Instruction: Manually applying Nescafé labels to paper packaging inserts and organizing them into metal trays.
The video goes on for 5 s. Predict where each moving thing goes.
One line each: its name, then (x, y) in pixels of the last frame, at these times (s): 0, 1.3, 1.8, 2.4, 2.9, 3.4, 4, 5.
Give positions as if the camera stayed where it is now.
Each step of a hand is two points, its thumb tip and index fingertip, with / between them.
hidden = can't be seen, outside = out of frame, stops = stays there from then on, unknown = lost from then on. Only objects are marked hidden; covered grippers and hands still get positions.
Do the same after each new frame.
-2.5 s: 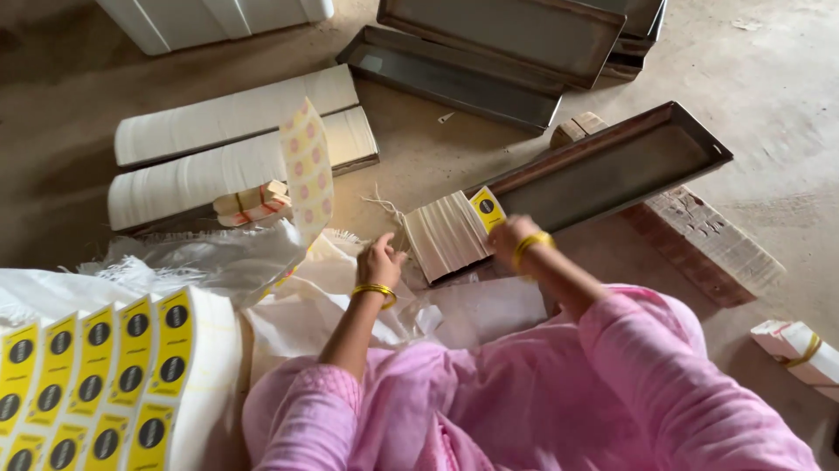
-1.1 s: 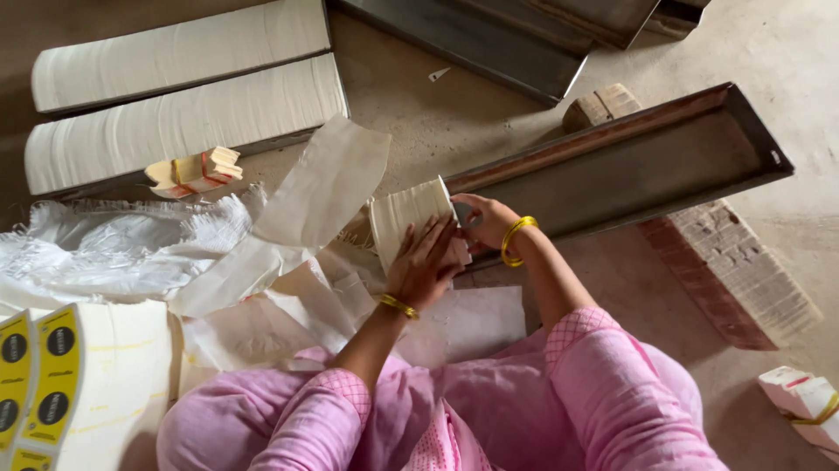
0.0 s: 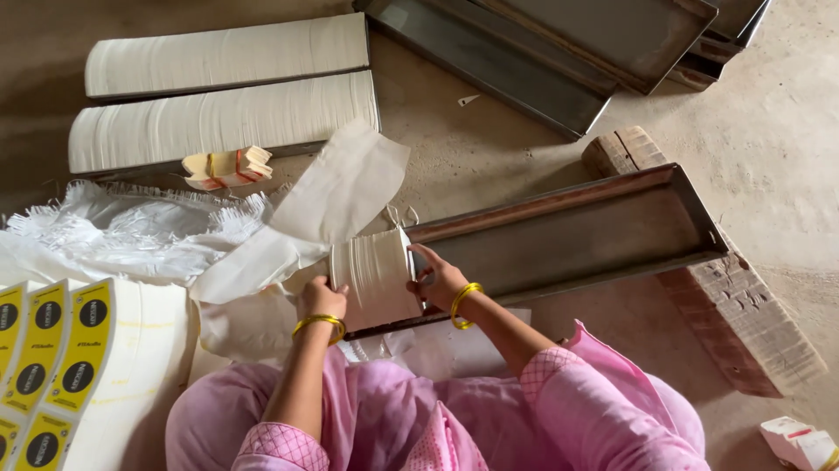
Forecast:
long rusty metal tray: (531, 249) (525, 238) (539, 232) (496, 224) (481, 242) (472, 244) (478, 254) (499, 253)
short upright stack of paper blanks: (374, 277) (372, 269) (376, 271) (323, 255) (341, 275) (330, 284) (328, 293) (309, 288)
wooden block: (708, 277) (631, 287) (628, 274) (628, 274) (628, 274) (618, 270) (622, 293) (622, 293)
left hand: (348, 286)/(326, 272) (509, 288)/(539, 274) (343, 263)/(338, 276) (262, 230)/(278, 250) (324, 245)/(290, 231) (463, 309)/(467, 286) (349, 283)/(350, 258) (333, 289)/(327, 255)
right hand: (408, 290)/(409, 248) (655, 314)/(667, 274) (673, 203)/(680, 215) (678, 208)/(681, 208) (643, 206)/(646, 203) (614, 310)/(652, 256) (657, 252)/(674, 233) (365, 279)/(386, 261)

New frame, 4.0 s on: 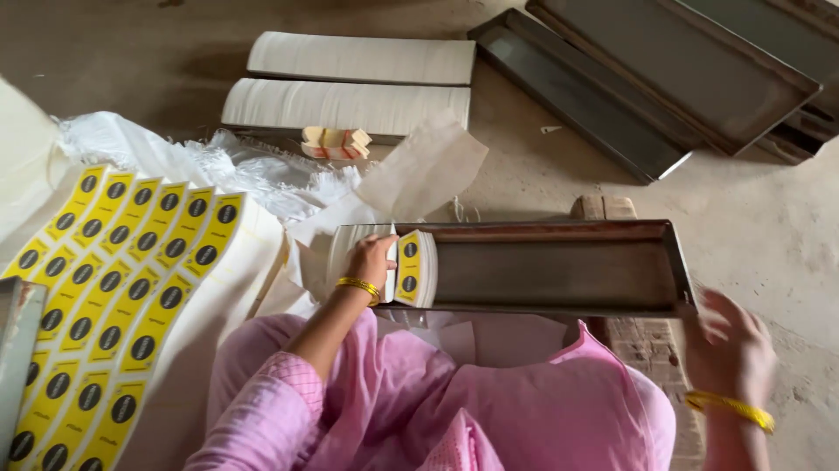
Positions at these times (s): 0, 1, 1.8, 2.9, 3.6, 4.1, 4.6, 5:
long rusty metal tray: (514, 267) (532, 271) stops
short upright stack of paper blanks: (378, 263) (364, 256) (364, 262) (383, 272) (386, 260) (397, 267) (392, 269) (369, 257)
paper sheet with yellow and pink print: (419, 173) (419, 173) (419, 173) (356, 232) (434, 171) (465, 204) (466, 227) (425, 214)
left hand: (396, 263)/(403, 242) (382, 264)/(385, 235) (414, 305)/(397, 241) (389, 263)/(388, 244) (428, 199)/(432, 194) (451, 196)/(453, 193) (493, 212)/(487, 221) (397, 236)/(395, 208)
right hand: (683, 306)/(708, 294) (410, 265)/(433, 256) (413, 262)/(414, 242) (404, 265)/(415, 226) (409, 269)/(417, 225) (411, 274)/(420, 230) (407, 274)/(416, 231) (406, 266)/(413, 234)

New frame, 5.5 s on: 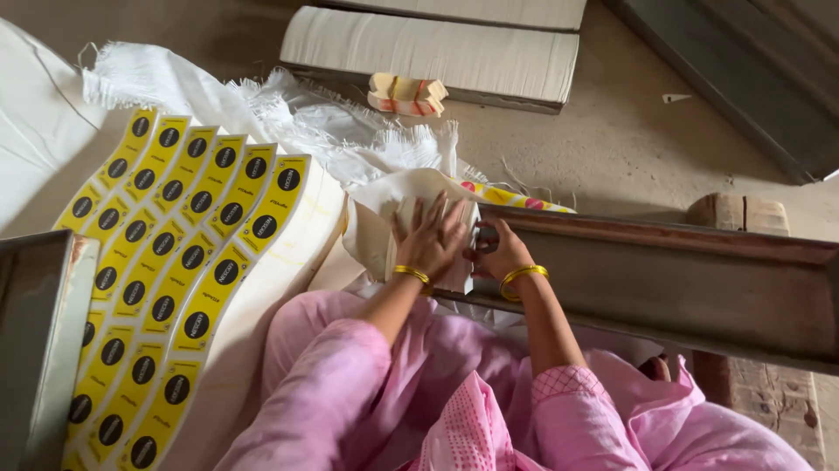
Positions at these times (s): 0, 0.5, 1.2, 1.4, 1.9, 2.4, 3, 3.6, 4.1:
short upright stack of paper blanks: (434, 246) (428, 242) (426, 241) (423, 243) (426, 243) (425, 243) (441, 233) (441, 234) (450, 234)
left hand: (460, 229)/(456, 197) (412, 288)/(432, 219) (434, 297)/(454, 238) (438, 296)/(456, 240) (440, 291)/(457, 238) (457, 293)/(460, 235) (464, 274)/(467, 229) (439, 278)/(444, 253) (368, 213)/(378, 206)
right hand: (462, 256)/(473, 224) (461, 256)/(471, 223) (454, 254)/(466, 221) (457, 258)/(465, 223) (458, 262)/(467, 224) (470, 265)/(464, 252) (511, 365)/(523, 361) (544, 346)/(549, 341) (553, 362)/(567, 360)

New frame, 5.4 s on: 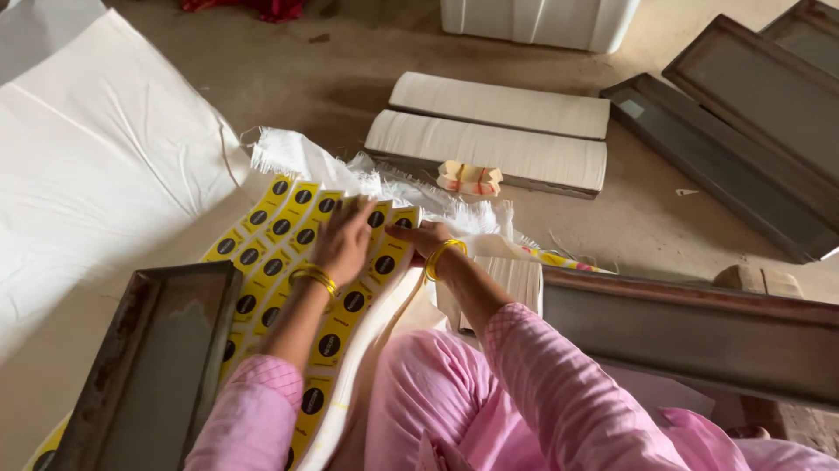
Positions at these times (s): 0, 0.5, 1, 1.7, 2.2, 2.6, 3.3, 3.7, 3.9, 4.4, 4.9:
short upright stack of paper blanks: (505, 288) (505, 288) (505, 288) (505, 288) (505, 288) (505, 288) (505, 288) (505, 288) (505, 288) (505, 288) (502, 257)
bunch of yellow Nescafé blanks: (393, 245) (395, 235) (388, 233) (384, 235) (399, 233) (425, 260) (418, 359) (417, 356) (420, 358) (532, 299) (539, 266)
left hand: (365, 232)/(372, 203) (362, 230)/(375, 194) (358, 228)/(372, 193) (362, 232)/(378, 199) (349, 218)/(359, 194) (349, 279)/(335, 245) (348, 366)/(363, 337) (348, 373)/(347, 334) (394, 373)/(381, 340) (504, 280)/(501, 251) (505, 267)/(508, 253)
right hand: (389, 227)/(394, 237) (395, 207)/(400, 214) (387, 207)/(414, 217) (385, 205)/(396, 208) (396, 235)/(399, 234) (424, 261)/(425, 253) (427, 368)/(409, 342) (422, 362)/(408, 341) (418, 363)/(414, 342) (538, 308)/(540, 292) (532, 270)/(542, 264)

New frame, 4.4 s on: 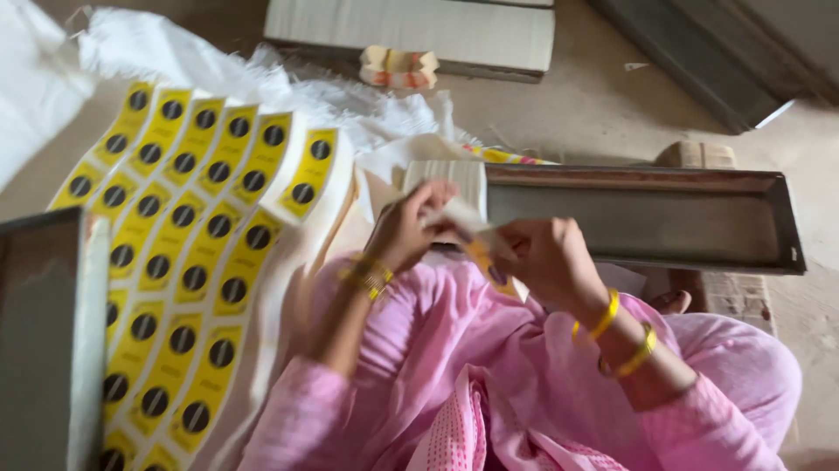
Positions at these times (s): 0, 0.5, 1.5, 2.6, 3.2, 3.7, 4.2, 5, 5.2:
short upright stack of paper blanks: (444, 191) (453, 195) (462, 204) (467, 204) (459, 192) stops
bunch of yellow Nescafé blanks: (485, 249) (492, 204) hidden hidden hidden hidden hidden hidden hidden
bunch of yellow Nescafé blanks: (312, 170) (312, 170) (312, 170) (312, 170) (312, 170) (312, 170) (312, 170) (344, 166) (339, 167)
left hand: (455, 226)/(449, 192) (459, 204)/(462, 188) (511, 233)/(493, 169) (465, 242)/(495, 202) (477, 245)/(476, 225) (339, 156)/(323, 129) (334, 141)/(313, 124) (327, 144)/(334, 103) (318, 144)/(331, 98)
right hand: (494, 254)/(495, 235) (489, 205)/(500, 197) (488, 214)/(494, 181) (490, 224)/(494, 187) (519, 179)/(522, 174) unknown

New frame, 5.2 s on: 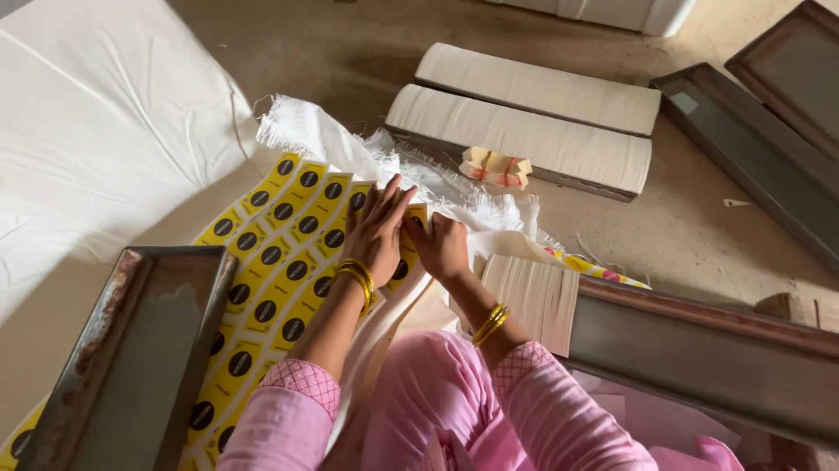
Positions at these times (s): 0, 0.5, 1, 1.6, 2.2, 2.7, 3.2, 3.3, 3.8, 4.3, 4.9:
bunch of yellow Nescafé blanks: (408, 246) (410, 244) (405, 249) (417, 285) (450, 272) (436, 259) (422, 252) (415, 260) (423, 272) (423, 260) (437, 259)
left hand: (393, 224)/(411, 187) (393, 219)/(407, 179) (390, 220)/(389, 186) (366, 213)/(377, 186) (379, 248)/(365, 225) (390, 333)/(389, 318) (375, 310)/(376, 298) (376, 310)/(377, 301) (380, 319)/(369, 290) (383, 322)/(374, 282) (376, 318)/(380, 266)
right hand: (406, 220)/(415, 225) (410, 218)/(423, 229) (401, 224)/(417, 227) (410, 279)/(414, 269) (441, 265)/(442, 256) (426, 253)/(426, 246) (409, 248)/(412, 232) (402, 257)/(406, 235) (410, 266)/(417, 244) (416, 257)/(422, 240) (429, 252)/(428, 240)

